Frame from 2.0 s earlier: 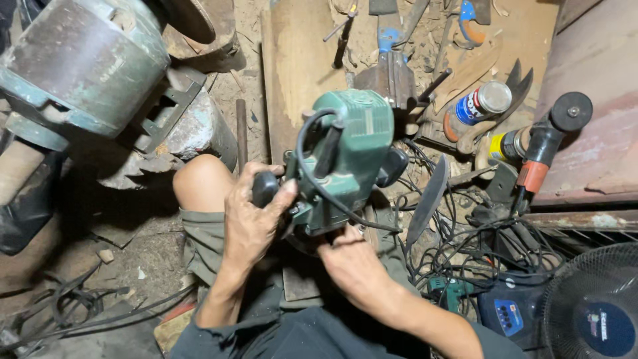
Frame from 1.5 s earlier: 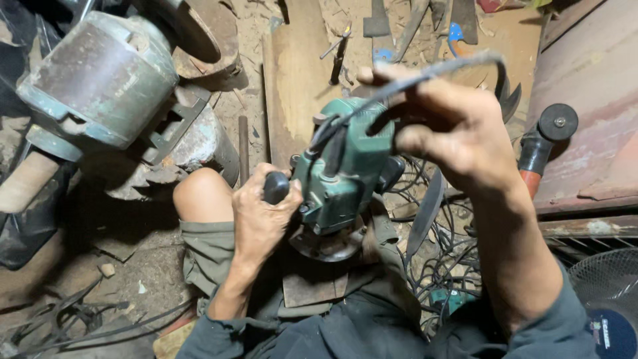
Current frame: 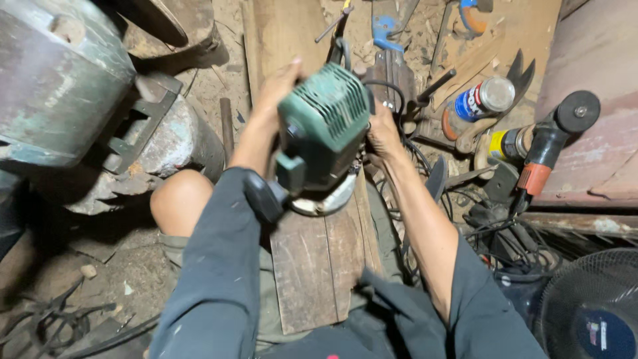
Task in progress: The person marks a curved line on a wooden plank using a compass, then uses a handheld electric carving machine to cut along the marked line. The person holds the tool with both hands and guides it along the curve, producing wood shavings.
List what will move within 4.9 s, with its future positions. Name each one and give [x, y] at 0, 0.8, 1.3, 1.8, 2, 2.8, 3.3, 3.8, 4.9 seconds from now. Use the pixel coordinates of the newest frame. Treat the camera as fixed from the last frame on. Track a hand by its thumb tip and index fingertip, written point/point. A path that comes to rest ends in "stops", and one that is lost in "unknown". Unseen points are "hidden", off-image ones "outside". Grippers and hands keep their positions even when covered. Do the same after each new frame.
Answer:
green electric wood router: [319, 140] [341, 106] [344, 112] [342, 106] [353, 124] [348, 128] [354, 128] [354, 130] [351, 123]
left hand: [300, 54]/[310, 81] [281, 99]/[283, 111] [285, 102]/[285, 111] [288, 109]/[284, 117] [295, 122]/[285, 128] [291, 118]/[281, 126] [295, 123]/[282, 124] [298, 133]/[287, 135] [287, 127]/[283, 120]
right hand: [353, 106]/[349, 97] [391, 102]/[394, 93] [389, 106]/[391, 93] [390, 107]/[390, 97] [398, 106]/[392, 95] [395, 116]/[393, 103] [404, 109]/[403, 115] [405, 113]/[401, 97] [398, 111]/[395, 102]

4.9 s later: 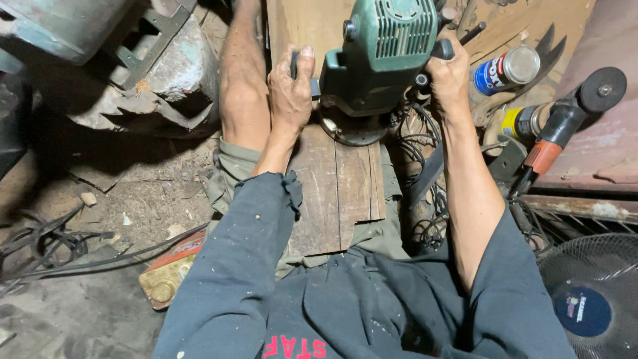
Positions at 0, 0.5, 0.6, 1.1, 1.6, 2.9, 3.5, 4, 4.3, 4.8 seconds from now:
green electric wood router: [374, 62] [369, 62] [376, 60] [372, 55] [375, 60] [375, 70] [375, 73] stops
left hand: [307, 53]/[302, 49] [307, 50]/[304, 52] [305, 46]/[296, 37] [305, 48]/[306, 59] [309, 44]/[305, 42] [306, 50]/[305, 56] [308, 55]/[309, 64] [309, 50]/[310, 55] [310, 52]/[313, 66] [312, 52]/[314, 64]
right hand: [425, 56]/[424, 45] [429, 57]/[431, 38] [428, 56]/[431, 41] [431, 50]/[428, 48] [434, 51]/[429, 51] [432, 64]/[438, 66] [438, 68]/[442, 72] [438, 70]/[439, 74] stops

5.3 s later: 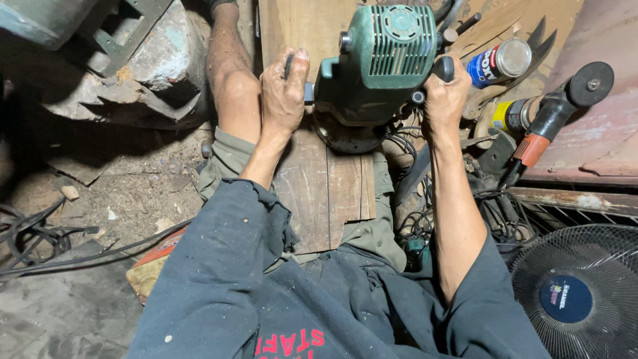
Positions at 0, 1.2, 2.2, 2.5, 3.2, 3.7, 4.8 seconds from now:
green electric wood router: [374, 76] [373, 81] [373, 84] [374, 85] [375, 50] [367, 43] [369, 61]
left hand: [300, 55]/[303, 69] [301, 59]/[303, 71] [301, 62]/[303, 78] [301, 64]/[304, 77] [302, 23]/[304, 42] [296, 17]/[299, 34] [296, 31]/[297, 45]
right hand: [431, 72]/[431, 74] [428, 71]/[435, 80] [428, 74]/[430, 78] [426, 76]/[430, 80] [434, 55]/[433, 56] [429, 47]/[430, 49] [430, 64]/[431, 68]

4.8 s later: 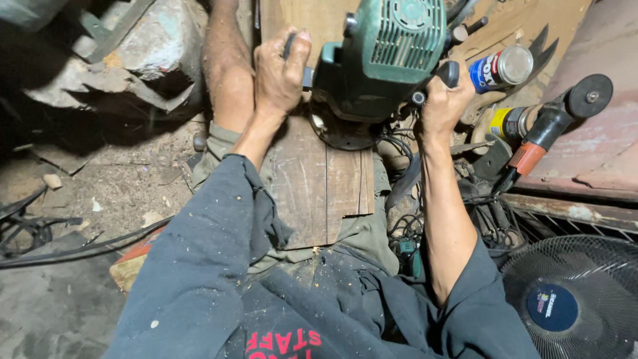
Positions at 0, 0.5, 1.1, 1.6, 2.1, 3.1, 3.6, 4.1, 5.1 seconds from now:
green electric wood router: [377, 68] [373, 64] [371, 76] [372, 73] [373, 67] [364, 50] [366, 45] [372, 68] [372, 67]
left hand: [303, 33]/[303, 47] [303, 27]/[303, 39] [297, 41]/[299, 53] [300, 41]/[304, 57] [301, 34]/[299, 52] [299, 12]/[301, 25] [299, 10]/[301, 18] [298, 38]/[300, 53] [302, 34]/[302, 46]
right hand: [439, 75]/[440, 79] [437, 68]/[439, 71] [433, 80]/[433, 87] [433, 74]/[435, 83] [437, 72]/[437, 75] [434, 47]/[433, 51] [429, 51]/[430, 32] [431, 70]/[432, 56] [434, 72]/[436, 73]

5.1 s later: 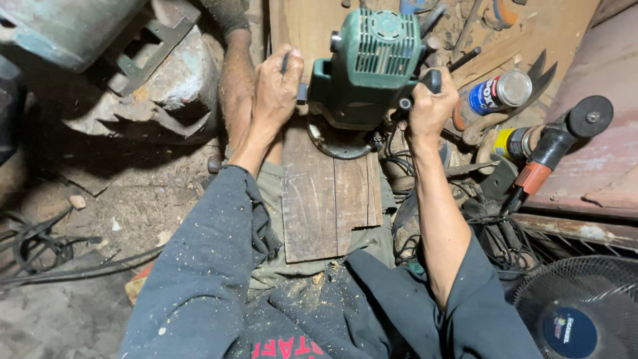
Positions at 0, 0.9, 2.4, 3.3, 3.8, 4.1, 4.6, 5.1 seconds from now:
green electric wood router: [363, 81] [358, 75] [365, 100] [365, 104] [366, 110] [365, 108] [364, 113] [363, 115]
left hand: [297, 52]/[298, 63] [290, 56]/[292, 67] [292, 75]/[295, 84] [294, 78]/[298, 88] [295, 79]/[299, 88] [294, 78]/[301, 89] [295, 84]/[297, 96] [294, 88]/[298, 103]
right hand: [422, 85]/[424, 85] [416, 81]/[418, 83] [420, 93]/[420, 100] [420, 99]/[423, 107] [418, 103]/[423, 109] [419, 103]/[424, 111] [418, 107]/[423, 115] [417, 109]/[420, 115]

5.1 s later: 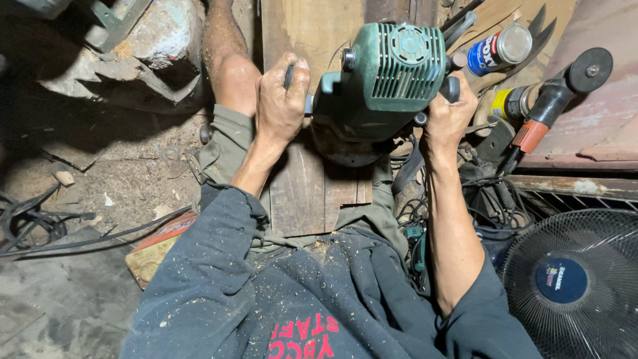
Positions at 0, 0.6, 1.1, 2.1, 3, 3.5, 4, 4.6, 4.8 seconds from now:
green electric wood router: [377, 95] [378, 94] [374, 77] [361, 36] [373, 83] [373, 63] [366, 37] [371, 73] [368, 65]
left hand: [301, 66]/[306, 83] [304, 62]/[302, 77] [296, 43]/[298, 59] unknown
right hand: [434, 86]/[437, 93] [437, 87]/[440, 95] [433, 74]/[438, 80] [431, 35]/[434, 35] [431, 74]/[436, 84] [440, 60]/[442, 66] [435, 40]/[435, 41] [427, 65]/[430, 70] [430, 60]/[432, 64]

